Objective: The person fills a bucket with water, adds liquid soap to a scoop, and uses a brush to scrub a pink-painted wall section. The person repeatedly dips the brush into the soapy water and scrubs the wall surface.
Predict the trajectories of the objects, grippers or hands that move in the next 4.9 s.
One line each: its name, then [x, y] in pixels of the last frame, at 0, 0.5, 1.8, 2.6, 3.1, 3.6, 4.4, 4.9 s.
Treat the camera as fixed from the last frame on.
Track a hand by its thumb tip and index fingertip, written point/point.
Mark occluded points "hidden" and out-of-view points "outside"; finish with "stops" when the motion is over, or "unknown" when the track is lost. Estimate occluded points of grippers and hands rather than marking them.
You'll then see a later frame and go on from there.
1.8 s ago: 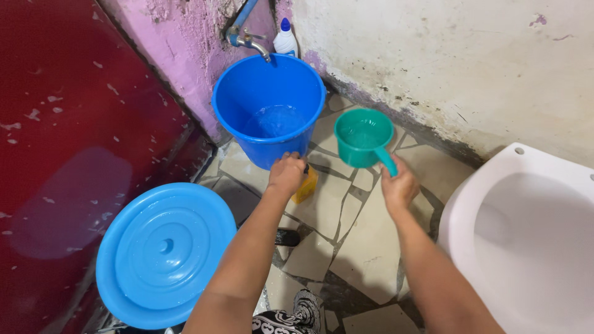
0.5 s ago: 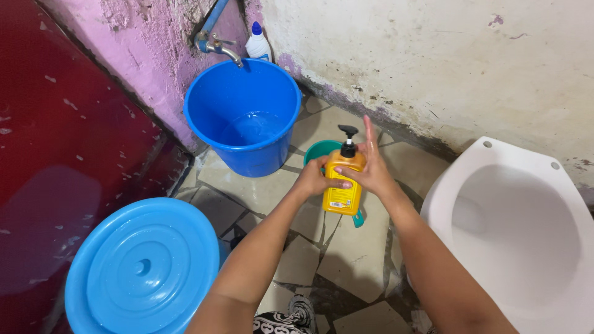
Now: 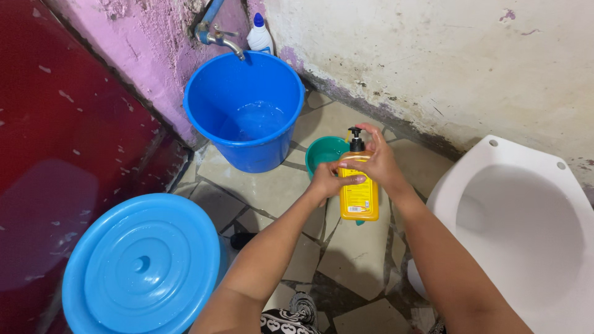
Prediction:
green plastic water scoop: [327, 155] [327, 155] [327, 155] [327, 155] [327, 155] [327, 155] [335, 150] outside
yellow pump soap bottle: [358, 185] [361, 184] [298, 178] [245, 190] [218, 205] stops
black scrub brush with red bristles: [243, 240] [243, 240] [243, 240] [261, 227] [315, 176] [321, 170] [333, 145] hidden
left hand: [362, 180]/[357, 172] [363, 180]/[357, 172] [300, 186]/[294, 160] [243, 183]/[228, 175] [258, 182]/[231, 165] [319, 177]/[313, 196] [318, 178]/[311, 189] [334, 123]/[321, 149]
right hand: [343, 164]/[357, 127] [345, 166]/[355, 125] [336, 155]/[346, 134] [287, 243]/[284, 218] [338, 177]/[348, 162] [333, 192]/[349, 178] [323, 172]/[337, 167] [396, 108]/[373, 122]

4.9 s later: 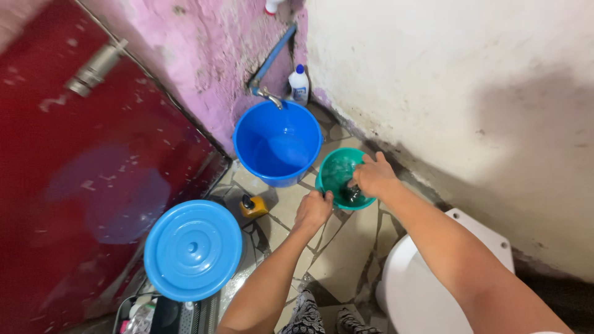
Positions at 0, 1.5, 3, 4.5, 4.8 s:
left hand: [329, 193]/[322, 201] outside unknown
right hand: [366, 187]/[354, 189] outside unknown

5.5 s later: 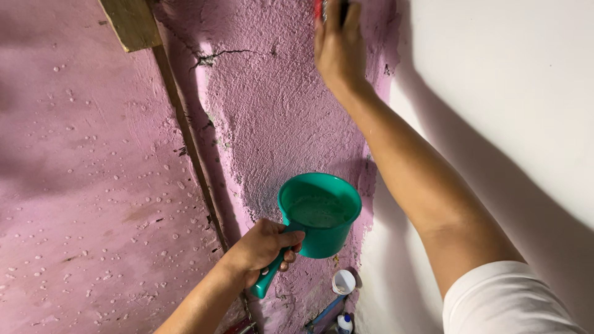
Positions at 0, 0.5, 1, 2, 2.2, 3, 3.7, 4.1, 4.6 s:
green plastic water scoop: [318, 213] [318, 220] [314, 221] [309, 228] [313, 223] [327, 213] [319, 209] [319, 206] [324, 205]
black scrub brush with red bristles: [329, 9] [318, 35] [303, 72] [331, 68] [357, 72] [334, 192] [288, 22] [280, 14] hidden
left hand: [303, 234]/[295, 249] [302, 240]/[295, 256] [300, 242]/[294, 256] [298, 249]/[292, 264] [302, 244]/[295, 259] [315, 228]/[309, 240] [304, 227]/[299, 242] stops
right hand: [326, 28]/[337, 1] [326, 73]/[334, 46] [318, 102]/[321, 78] [327, 99]/[345, 74] [343, 87]/[369, 71] [345, 192]/[330, 182] [316, 49]/[306, 30] [306, 35]/[298, 7] unknown

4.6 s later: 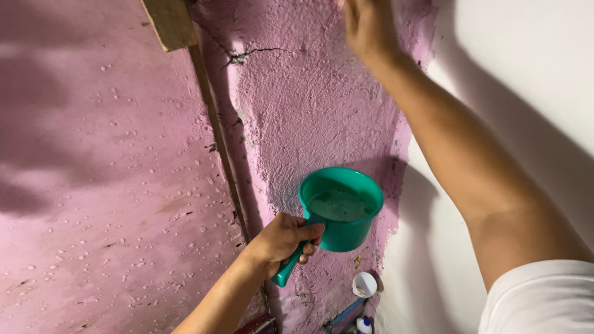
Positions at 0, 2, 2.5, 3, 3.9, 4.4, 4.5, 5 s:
green plastic water scoop: [340, 208] [324, 218] [325, 219] [320, 222] [313, 224] [314, 220] [314, 219] [324, 221]
black scrub brush with red bristles: hidden [308, 16] hidden hidden [341, 55] [390, 69] [360, 80] [330, 117]
left hand: [322, 227]/[315, 242] [307, 240]/[304, 255] [309, 241]/[306, 257] [305, 245]/[302, 262] [301, 247]/[294, 268] [299, 241]/[295, 264] [300, 241]/[297, 262] [308, 246]/[304, 260]

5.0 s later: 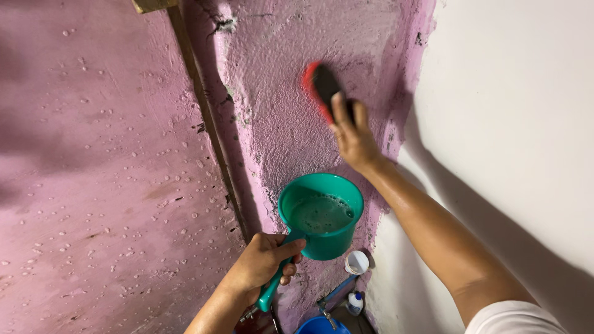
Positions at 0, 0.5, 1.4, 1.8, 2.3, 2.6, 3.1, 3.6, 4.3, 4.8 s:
green plastic water scoop: [320, 214] [319, 206] [331, 211] [329, 209] [322, 216] [318, 212] [328, 219] [318, 221] [310, 234] [306, 239]
black scrub brush with red bristles: [327, 93] [399, 23] [338, 210] [367, 61] [382, 86] [365, 83] [382, 82] [363, 124] [328, 138] [294, 155]
left hand: [303, 242]/[299, 257] [303, 233]/[300, 250] [324, 234]/[316, 250] [316, 238]/[310, 254] [309, 248]/[301, 265] [305, 245]/[298, 262] [311, 252]/[307, 268] [305, 256]/[298, 274] [299, 274]/[292, 290] [297, 281]/[292, 295]
right hand: [335, 120]/[341, 93] [408, 19]/outside [353, 219]/[331, 209] [359, 96]/[375, 59] [364, 111]/[383, 88] [358, 108]/[370, 82] [370, 103]/[393, 78] [352, 141]/[371, 120] [322, 161]/[332, 143] [311, 163]/[302, 154]

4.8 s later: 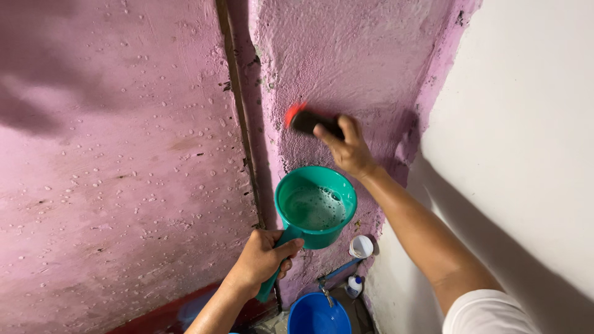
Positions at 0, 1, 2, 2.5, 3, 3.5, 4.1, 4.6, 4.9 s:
green plastic water scoop: [316, 206] [315, 205] [313, 193] [319, 188] [319, 190] [326, 195] [326, 201] [313, 210] [307, 208]
black scrub brush with red bristles: [315, 124] [345, 15] [372, 54] [375, 121] [385, 106] [364, 164] [345, 173] [365, 146] [353, 145]
left hand: [301, 243]/[294, 255] [299, 240]/[295, 252] [298, 227]/[292, 239] [304, 220]/[298, 231] [304, 222]/[299, 234] [314, 220]/[302, 236] [316, 229]/[309, 242] [298, 240]/[292, 253] [291, 240]/[285, 253]
right hand: [330, 136]/[322, 124] [349, 41]/[350, 17] [368, 82]/[383, 56] [362, 139]/[380, 121] [369, 125]/[392, 110] [370, 182]/[367, 154] [353, 186]/[347, 161] [351, 155]/[372, 146] [346, 158]/[362, 144]

